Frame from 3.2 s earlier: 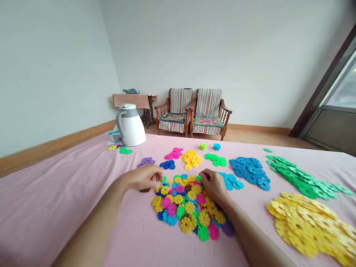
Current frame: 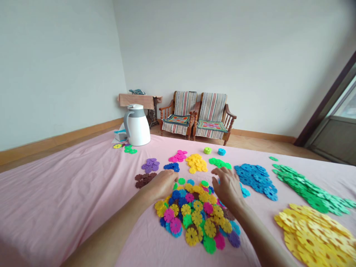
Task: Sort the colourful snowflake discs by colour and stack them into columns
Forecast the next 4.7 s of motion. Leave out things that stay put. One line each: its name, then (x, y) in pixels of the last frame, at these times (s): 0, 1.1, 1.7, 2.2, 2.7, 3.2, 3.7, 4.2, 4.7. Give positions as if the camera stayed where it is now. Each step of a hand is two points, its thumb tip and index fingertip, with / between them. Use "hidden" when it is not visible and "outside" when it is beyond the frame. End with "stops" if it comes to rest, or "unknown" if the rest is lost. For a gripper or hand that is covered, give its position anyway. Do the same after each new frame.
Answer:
small green snowflake disc: (205, 183) (205, 183) (205, 181) (206, 181) (221, 169) hidden hidden hidden hidden
small yellow snowflake disc: hidden hidden hidden hidden (203, 181) (203, 181) (203, 183) (205, 171) (205, 171)
left hand: (172, 182)/(177, 185) (178, 185)/(182, 185) stops
right hand: (216, 178)/(212, 175) (226, 174)/(224, 176) (206, 183)/(204, 182) (209, 182)/(208, 182) (223, 171)/(221, 169) (205, 183)/(203, 180) (206, 185)/(204, 182) (211, 175)/(208, 172) (207, 186)/(207, 185)

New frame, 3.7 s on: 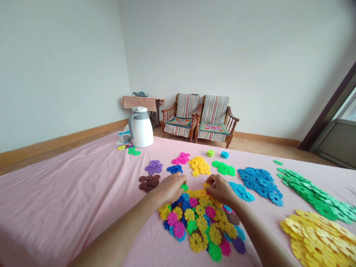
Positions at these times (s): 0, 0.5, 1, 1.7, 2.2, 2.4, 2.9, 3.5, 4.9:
small yellow snowflake disc: (207, 185) (208, 174) (208, 174) hidden hidden hidden hidden hidden hidden
small yellow snowflake disc: hidden (208, 189) (208, 188) (208, 176) (208, 176) hidden hidden hidden hidden
small dark blue snowflake disc: (216, 193) (216, 193) (216, 193) (216, 193) (215, 186) (204, 181) (181, 173) (180, 172) hidden
small yellow snowflake disc: hidden hidden hidden hidden hidden hidden (199, 192) (199, 191) (196, 175)
left hand: (182, 189)/(185, 187) (182, 189)/(185, 187) (184, 188)/(185, 187) (183, 189)/(185, 188) (182, 190)/(185, 188) (189, 187)/(190, 187) (180, 173)/(179, 176) (182, 197)/(185, 191) (179, 194)/(183, 194)
right hand: (209, 188)/(208, 185) (214, 178)/(211, 175) (210, 189)/(211, 188) (224, 196)/(216, 191) (219, 187)/(217, 186) (208, 182)/(208, 179) (204, 183)/(202, 180) (196, 195)/(193, 191) (204, 193)/(202, 192)

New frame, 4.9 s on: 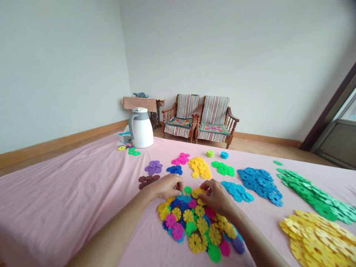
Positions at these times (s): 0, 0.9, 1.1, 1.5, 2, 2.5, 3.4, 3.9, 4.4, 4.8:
small yellow snowflake disc: (197, 192) (199, 192) (199, 192) (195, 190) (204, 175) (204, 175) (204, 175) (204, 175) (204, 175) hidden
small yellow snowflake disc: hidden hidden hidden hidden hidden (197, 194) (196, 195) (199, 194) (200, 194) (208, 182)
right hand: (203, 193)/(202, 192) (201, 192)/(199, 191) (196, 191)/(194, 187) (201, 189)/(199, 190) (207, 187)/(205, 186) (207, 188)/(207, 189) (198, 198)/(195, 191) (201, 194)/(198, 189) (204, 197)/(200, 194) (212, 184)/(209, 184)

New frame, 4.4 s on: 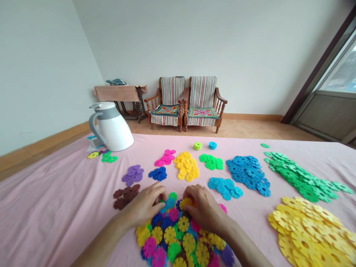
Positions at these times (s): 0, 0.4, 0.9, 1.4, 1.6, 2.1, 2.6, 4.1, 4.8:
small yellow snowflake disc: (186, 202) (195, 186) (191, 176) hidden hidden hidden hidden hidden hidden
small light blue snowflake disc: (170, 203) (170, 203) (170, 203) (170, 203) (169, 204) (170, 206) (202, 185) hidden hidden
left hand: (162, 204)/(165, 204) (162, 205)/(165, 205) (161, 206)/(164, 205) (158, 209)/(164, 204) (161, 212)/(164, 205) (164, 206)/(163, 204) (169, 193)/(166, 195) (166, 200)/(169, 200) (166, 200)/(169, 202)
right hand: (190, 206)/(186, 203) (198, 189)/(196, 190) (197, 174)/(194, 175) (185, 192)/(180, 190) (176, 210)/(167, 203) (177, 209)/(173, 203) (204, 189)/(205, 192) (201, 186)/(200, 182) (208, 206)/(202, 201)

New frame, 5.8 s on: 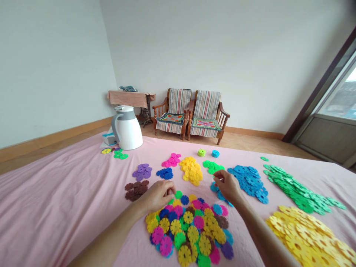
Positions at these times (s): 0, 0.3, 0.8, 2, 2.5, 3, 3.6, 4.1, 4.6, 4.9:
small green snowflake disc: (179, 194) (179, 194) (179, 194) (216, 177) hidden hidden hidden hidden hidden hidden
small yellow snowflake disc: (192, 198) (192, 198) (192, 198) (192, 198) (192, 198) (192, 198) (194, 195) (194, 181) hidden hidden
right hand: (216, 179)/(213, 177) (193, 199)/(189, 196) (183, 197)/(181, 194) (222, 181)/(215, 178) (215, 186)/(215, 185) (201, 195)/(197, 194) (197, 193)/(196, 192) (199, 200)/(196, 200) (201, 208)/(198, 206) (199, 202)/(197, 202)

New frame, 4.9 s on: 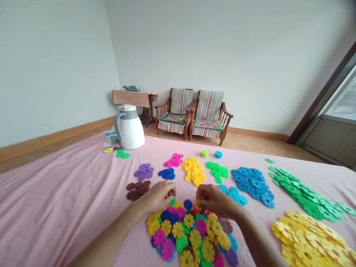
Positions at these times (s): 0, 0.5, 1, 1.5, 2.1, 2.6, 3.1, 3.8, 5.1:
small yellow snowflake disc: (197, 204) (199, 184) hidden hidden hidden hidden hidden hidden hidden
small pink snowflake disc: hidden (208, 203) (209, 201) (190, 195) (174, 176) (170, 163) stops
right hand: (202, 204)/(200, 204) (206, 182)/(205, 182) (214, 204)/(211, 201) (197, 198)/(195, 196) (202, 185)/(200, 186) (200, 188)/(198, 189) stops

